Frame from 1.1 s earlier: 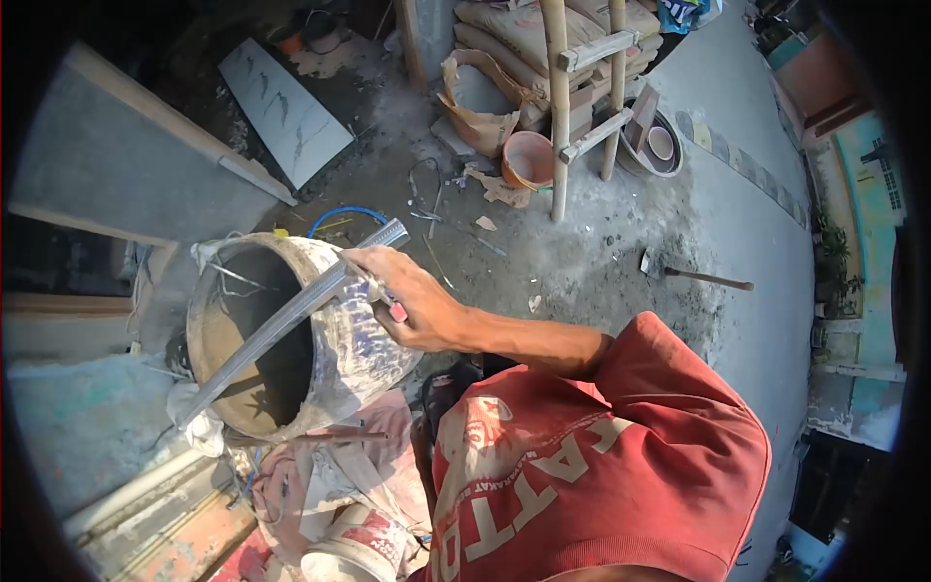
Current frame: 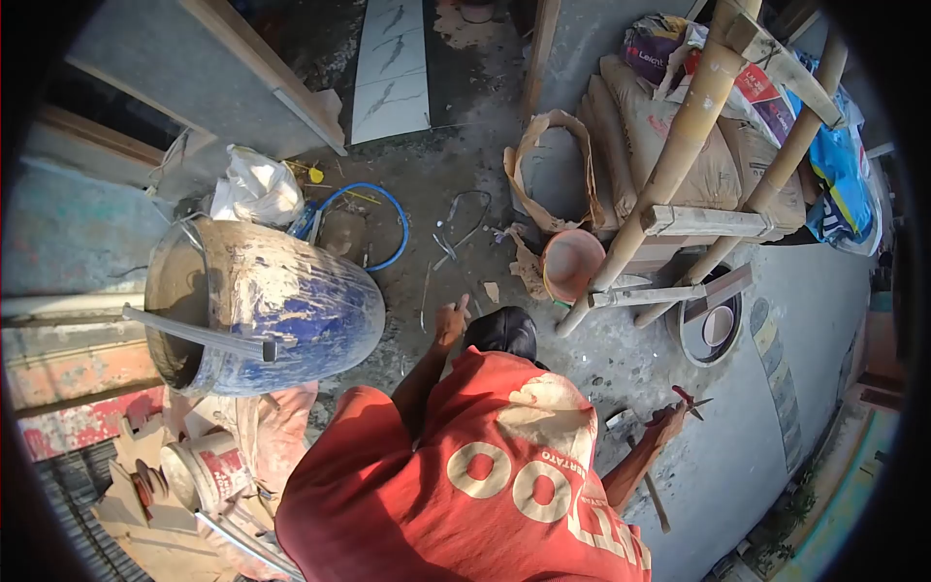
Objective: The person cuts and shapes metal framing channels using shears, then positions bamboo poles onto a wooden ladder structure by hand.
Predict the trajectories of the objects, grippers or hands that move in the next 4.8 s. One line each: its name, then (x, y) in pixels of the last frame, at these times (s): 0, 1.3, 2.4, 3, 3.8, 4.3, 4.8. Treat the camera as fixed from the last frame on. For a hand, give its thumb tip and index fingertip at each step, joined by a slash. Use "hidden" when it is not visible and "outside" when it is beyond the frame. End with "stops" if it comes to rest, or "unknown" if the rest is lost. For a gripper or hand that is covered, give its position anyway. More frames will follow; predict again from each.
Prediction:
bamboo ladder with wooden rungs: (708, 221) hidden outside (782, 132) outside (485, 257) (385, 186)
red-handled metal shears: (689, 403) (801, 160) hidden (867, 294) (872, 301) (880, 311) (848, 178)
left hand: (469, 305)/(463, 312) (703, 104)/(667, 77) (762, 190)/(720, 148) (826, 218)/(776, 155) outside unknown
right hand: (678, 397)/(668, 405) (792, 157)/(792, 145) (777, 152)/(756, 145) (859, 251)/(843, 241) (891, 296)/(862, 243) (883, 279)/(841, 205) (830, 109)/(801, 85)

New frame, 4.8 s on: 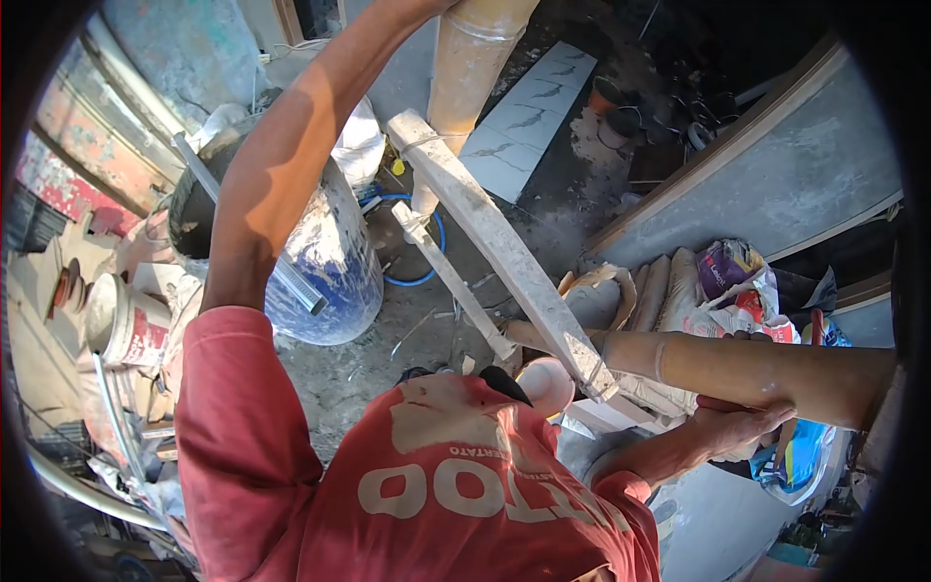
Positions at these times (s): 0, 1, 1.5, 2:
bamboo ladder with wooden rungs: (506, 259) outside outside (310, 5)
red-handled metal shears: (783, 434) (630, 4) outside outside
right hand: (795, 393)/(793, 369) outside outside outside

